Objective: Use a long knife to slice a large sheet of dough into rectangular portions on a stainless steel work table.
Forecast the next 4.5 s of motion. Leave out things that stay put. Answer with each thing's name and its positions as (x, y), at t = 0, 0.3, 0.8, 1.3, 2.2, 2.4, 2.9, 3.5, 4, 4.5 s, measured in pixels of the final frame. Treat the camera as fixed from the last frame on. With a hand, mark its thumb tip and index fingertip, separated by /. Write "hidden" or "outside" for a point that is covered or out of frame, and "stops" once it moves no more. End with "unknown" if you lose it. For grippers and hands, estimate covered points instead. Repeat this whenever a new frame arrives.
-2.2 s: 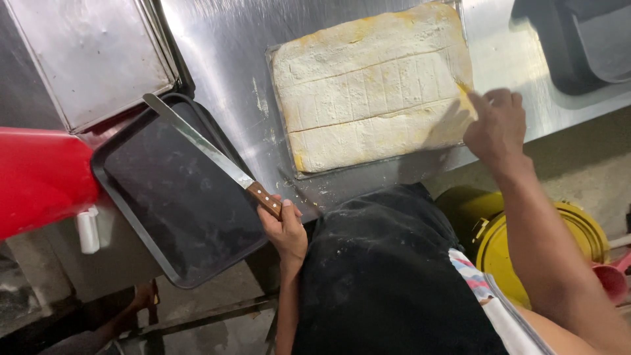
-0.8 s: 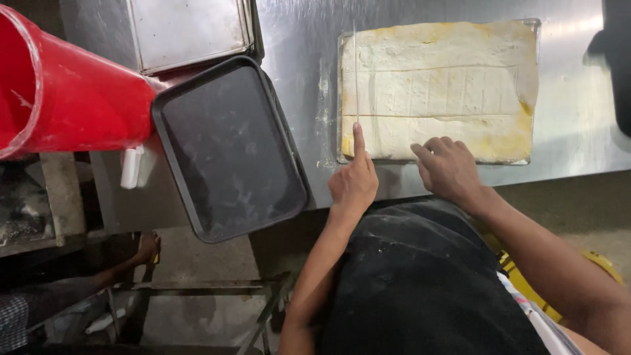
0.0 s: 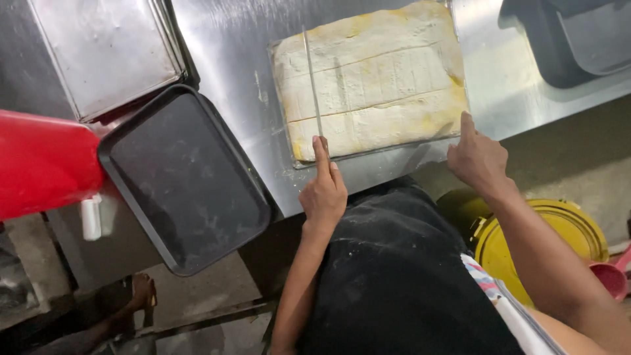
long knife with wooden handle: (315, 103) (315, 99) (312, 100) (309, 100) (302, 101) (298, 101) (287, 109) (267, 118) (259, 122) (246, 129)
left hand: (335, 166)/(312, 136) (334, 165)/(311, 136) (332, 165)/(309, 137) (331, 165)/(307, 138) (328, 164)/(304, 139) (324, 164)/(300, 140) (317, 169)/(290, 146) (304, 174)/(275, 154) (296, 179)/(267, 160) (287, 183)/(257, 166)
right hand: (450, 147)/(468, 111) (450, 143)/(465, 107) (451, 137)/(459, 102) (463, 103)/(467, 75) (445, 98)/(444, 81) (437, 96)/(438, 80) (408, 101)/(402, 87) (372, 107)/(365, 92) (353, 111)/(348, 99) (317, 118)/(313, 104)

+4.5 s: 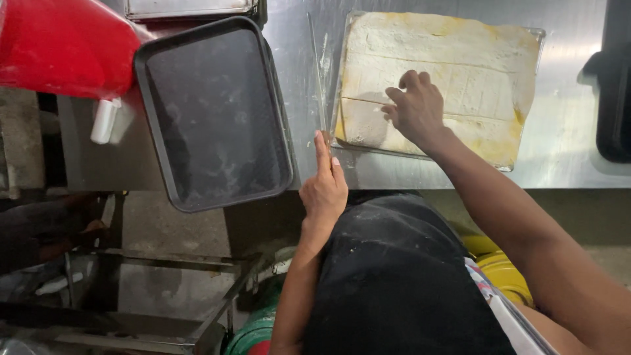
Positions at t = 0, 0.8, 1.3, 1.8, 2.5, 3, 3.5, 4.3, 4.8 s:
long knife with wooden handle: (320, 93) (308, 98) (310, 98) (310, 97) (312, 96) (314, 95) (313, 96) (324, 113) (326, 113)
right hand: (385, 110)/(388, 95) (360, 112)/(366, 98) (361, 113)/(365, 99) (362, 112)/(366, 98) (362, 113)/(368, 100) (363, 114)/(368, 100) (362, 114)/(366, 98) (543, 102)/(534, 84) (531, 103)/(518, 83)

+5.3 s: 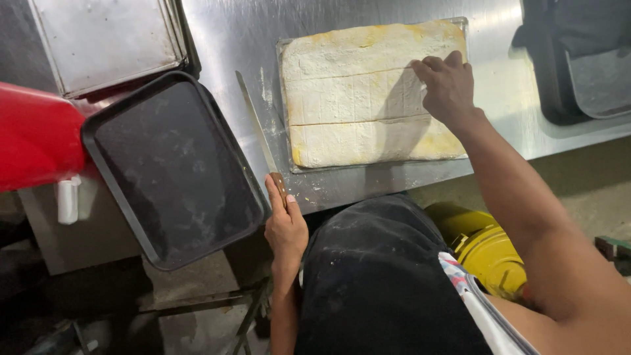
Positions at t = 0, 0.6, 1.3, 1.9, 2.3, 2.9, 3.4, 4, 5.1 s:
long knife with wooden handle: (264, 143) (253, 146) (245, 150) (238, 155) (237, 154) (237, 150) (240, 137) (303, 112) (311, 103)
left hand: (291, 197)/(263, 176) (282, 198)/(255, 179) (278, 201)/(250, 183) (274, 204)/(245, 187) (271, 203)/(243, 186) (271, 200)/(243, 182) (279, 192)/(246, 171) (322, 162)/(299, 141) (328, 153)/(305, 121)
right hand: (433, 81)/(415, 66) (391, 81)/(375, 69) (342, 85)/(320, 70) (329, 84)/(311, 72) (327, 84)/(312, 73) (325, 92)/(303, 76) (324, 165)/(309, 157) (371, 135)/(367, 114) (350, 170)/(343, 153)

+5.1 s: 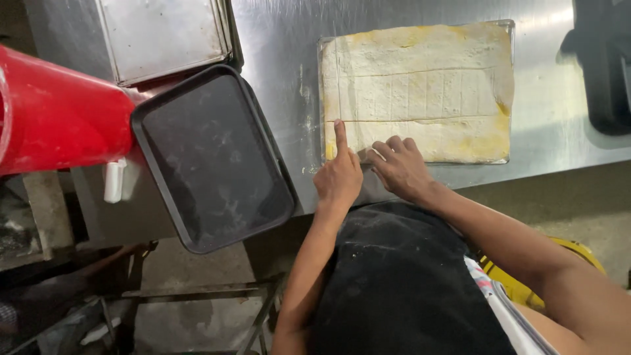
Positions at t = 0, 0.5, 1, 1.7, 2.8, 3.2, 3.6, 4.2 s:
long knife with wooden handle: (340, 103) (301, 120) (288, 114) (292, 117) (334, 86) (338, 83) (333, 88) (332, 92)
left hand: (354, 152)/(333, 120) (315, 165)/(315, 168) (309, 156)/(312, 159) (309, 157)/(311, 159) (351, 148)/(330, 117) (353, 138)/(334, 106) (350, 144)/(330, 111) (340, 145)/(324, 113)
right hand: (375, 170)/(369, 153) (509, 154)/(505, 157) (507, 148)/(504, 148) (506, 151)/(510, 151) (504, 148)/(509, 142) (505, 127)/(511, 118) (368, 37)/(369, 31) (337, 40)/(337, 29)

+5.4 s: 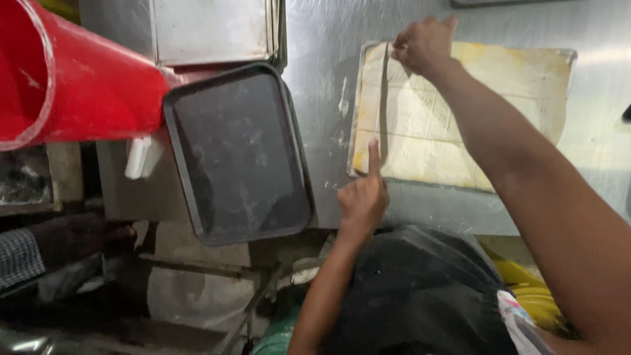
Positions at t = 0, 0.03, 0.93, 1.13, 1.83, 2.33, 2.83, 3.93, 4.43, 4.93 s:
long knife with wooden handle: (379, 114) (379, 112) (379, 112) (377, 111) (376, 128) (374, 131) (367, 146) (355, 163) (354, 163) (350, 183)
left hand: (376, 179)/(368, 141) (377, 177)/(367, 139) (385, 171)/(371, 131) (384, 170)/(371, 128) (379, 184)/(369, 146) (374, 194)/(363, 155) (369, 211)/(359, 171) (356, 230)/(345, 192) (354, 223)/(345, 191) (351, 244)/(339, 211)
right hand: (392, 55)/(399, 48) (392, 56)/(399, 49) (412, 80)/(416, 58) (418, 150)/(417, 126) (390, 187)/(384, 177) (387, 185)/(387, 176) (387, 183)/(381, 170) (373, 156)/(372, 135) (372, 157)/(370, 137) (374, 174)/(363, 163)

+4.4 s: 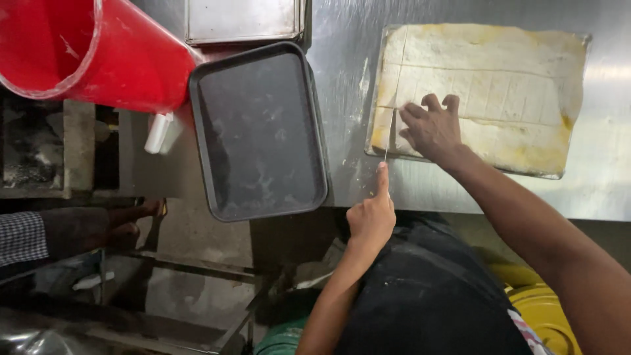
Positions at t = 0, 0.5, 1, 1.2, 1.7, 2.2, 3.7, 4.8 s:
long knife with wooden handle: (389, 136) (385, 156) (381, 166) (375, 194) (372, 190) (364, 200) (427, 90) (427, 86)
left hand: (388, 198)/(379, 164) (384, 219)/(374, 184) (377, 225)/(370, 189) (369, 253)/(364, 219) (364, 244)/(362, 214) (358, 257)/(352, 225) (421, 155)/(418, 113) (422, 148)/(419, 105)
right hand: (404, 133)/(404, 112) (407, 149)/(397, 138) (401, 152)/(396, 141) (403, 152)/(395, 140) (398, 151)/(394, 143) (398, 148)/(393, 141) (440, 38)/(445, 29) (440, 43)/(442, 34)

